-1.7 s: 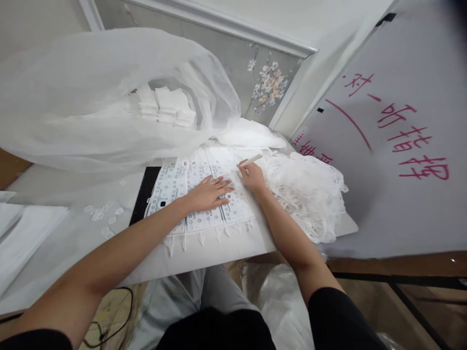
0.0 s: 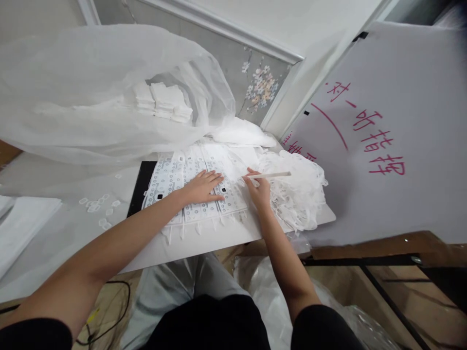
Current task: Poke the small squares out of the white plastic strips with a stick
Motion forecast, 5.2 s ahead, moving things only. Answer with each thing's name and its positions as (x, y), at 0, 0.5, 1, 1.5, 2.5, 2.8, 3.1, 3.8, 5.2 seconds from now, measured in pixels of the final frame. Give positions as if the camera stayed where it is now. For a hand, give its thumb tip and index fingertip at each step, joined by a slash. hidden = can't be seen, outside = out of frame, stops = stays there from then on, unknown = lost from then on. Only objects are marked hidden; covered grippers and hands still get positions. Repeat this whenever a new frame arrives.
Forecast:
thin stick: (268, 175) (247, 186) (241, 186) (277, 182) (246, 202) (244, 203) (244, 203) (243, 209) (265, 199)
left hand: (225, 198)/(225, 177) (225, 198)/(226, 179) (226, 200)/(225, 179) (227, 201)/(230, 181) (227, 210)/(234, 189) (227, 210)/(234, 190) (227, 210)/(234, 190) (228, 210)/(234, 188) (224, 212)/(237, 211)
right hand: (246, 177)/(244, 177) (240, 188)/(239, 187) (238, 190)/(234, 190) (259, 180)/(256, 179) (233, 210)/(232, 208) (233, 210)/(232, 209) (233, 209)/(232, 209) (234, 210)/(229, 209) (249, 206)/(245, 206)

